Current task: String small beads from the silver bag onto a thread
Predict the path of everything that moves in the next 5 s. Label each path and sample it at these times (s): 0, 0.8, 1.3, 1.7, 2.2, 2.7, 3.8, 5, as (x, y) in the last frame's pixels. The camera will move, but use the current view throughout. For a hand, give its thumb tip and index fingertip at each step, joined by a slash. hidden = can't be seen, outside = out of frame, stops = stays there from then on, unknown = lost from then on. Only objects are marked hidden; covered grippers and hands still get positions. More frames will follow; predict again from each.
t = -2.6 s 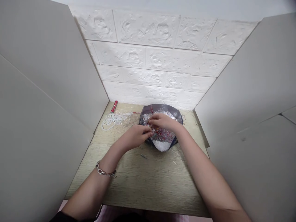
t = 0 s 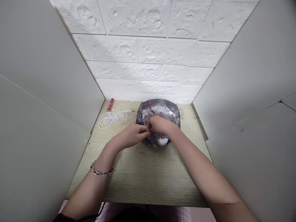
thin thread strung with small beads: (149, 132) (149, 121) (145, 115) (145, 115) (145, 116) (146, 115) (142, 114) (150, 123)
left hand: (150, 134)/(148, 140) (149, 124)/(149, 129) (147, 116)/(150, 118) (147, 116)/(150, 117) (147, 116)/(151, 117) (147, 116)/(150, 117) (145, 113)/(145, 121) (151, 120)/(151, 127)
right hand: (152, 132)/(151, 131) (150, 122)/(151, 125) (148, 114)/(148, 113) (147, 115)/(147, 113) (147, 115)/(148, 113) (146, 115)/(147, 113) (147, 113)/(145, 117) (159, 132)/(158, 129)

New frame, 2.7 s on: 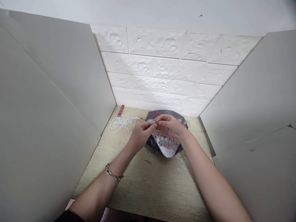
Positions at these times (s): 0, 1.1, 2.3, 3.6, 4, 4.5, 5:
thin thread strung with small beads: (156, 124) (153, 123) (159, 131) stops
left hand: (158, 125)/(160, 125) (156, 122)/(155, 129) (161, 129)/(159, 136) stops
right hand: (157, 123)/(158, 121) (158, 122)/(156, 126) (166, 141)/(165, 139) (168, 141)/(167, 138) (173, 137)/(169, 134) (168, 134)/(169, 134) (173, 136)/(170, 136)

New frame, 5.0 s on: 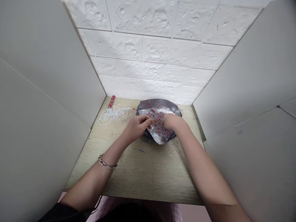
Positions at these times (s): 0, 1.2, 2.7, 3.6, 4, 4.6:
right hand: (165, 125)/(163, 125) (167, 125)/(164, 123) (154, 116)/(153, 115) (154, 116)/(153, 114) (153, 117)/(152, 115) (152, 118)/(151, 117)

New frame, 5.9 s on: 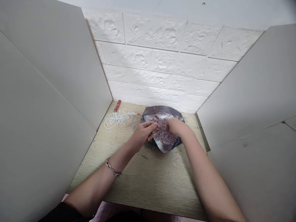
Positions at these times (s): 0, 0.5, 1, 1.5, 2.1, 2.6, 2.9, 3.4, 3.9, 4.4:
right hand: (171, 130)/(167, 131) (171, 132)/(167, 130) (169, 132)/(166, 131) (165, 130)/(166, 131) (161, 121)/(160, 124) (160, 126)/(158, 125) (160, 126)/(157, 125) (159, 125)/(157, 124) (158, 126)/(156, 126) (159, 122)/(156, 125)

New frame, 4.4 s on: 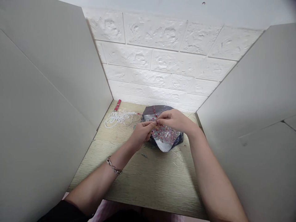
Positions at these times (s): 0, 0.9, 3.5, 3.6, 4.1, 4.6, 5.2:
thin thread strung with small beads: (156, 123) (159, 126) (160, 129) stops
left hand: (158, 122)/(158, 128) (161, 124)/(161, 130) (160, 126)/(161, 132) (160, 126)/(161, 132) (161, 128)/(162, 133) stops
right hand: (159, 121)/(156, 125) (166, 121)/(162, 120) unknown

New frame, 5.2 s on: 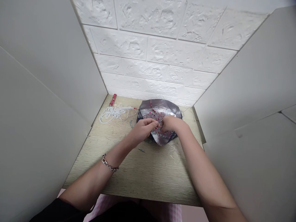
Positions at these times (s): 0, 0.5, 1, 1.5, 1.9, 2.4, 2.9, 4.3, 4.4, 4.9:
thin thread strung with small beads: (158, 125) (158, 124) (155, 120) stops
left hand: (158, 123)/(159, 128) (158, 122)/(159, 128) (155, 118)/(156, 124) stops
right hand: (162, 131)/(163, 128) (169, 127)/(167, 125) (165, 124)/(157, 125) (171, 127)/(170, 123) (171, 126)/(170, 124) (169, 120)/(169, 121) (165, 118)/(162, 120) (173, 119)/(167, 118) stops

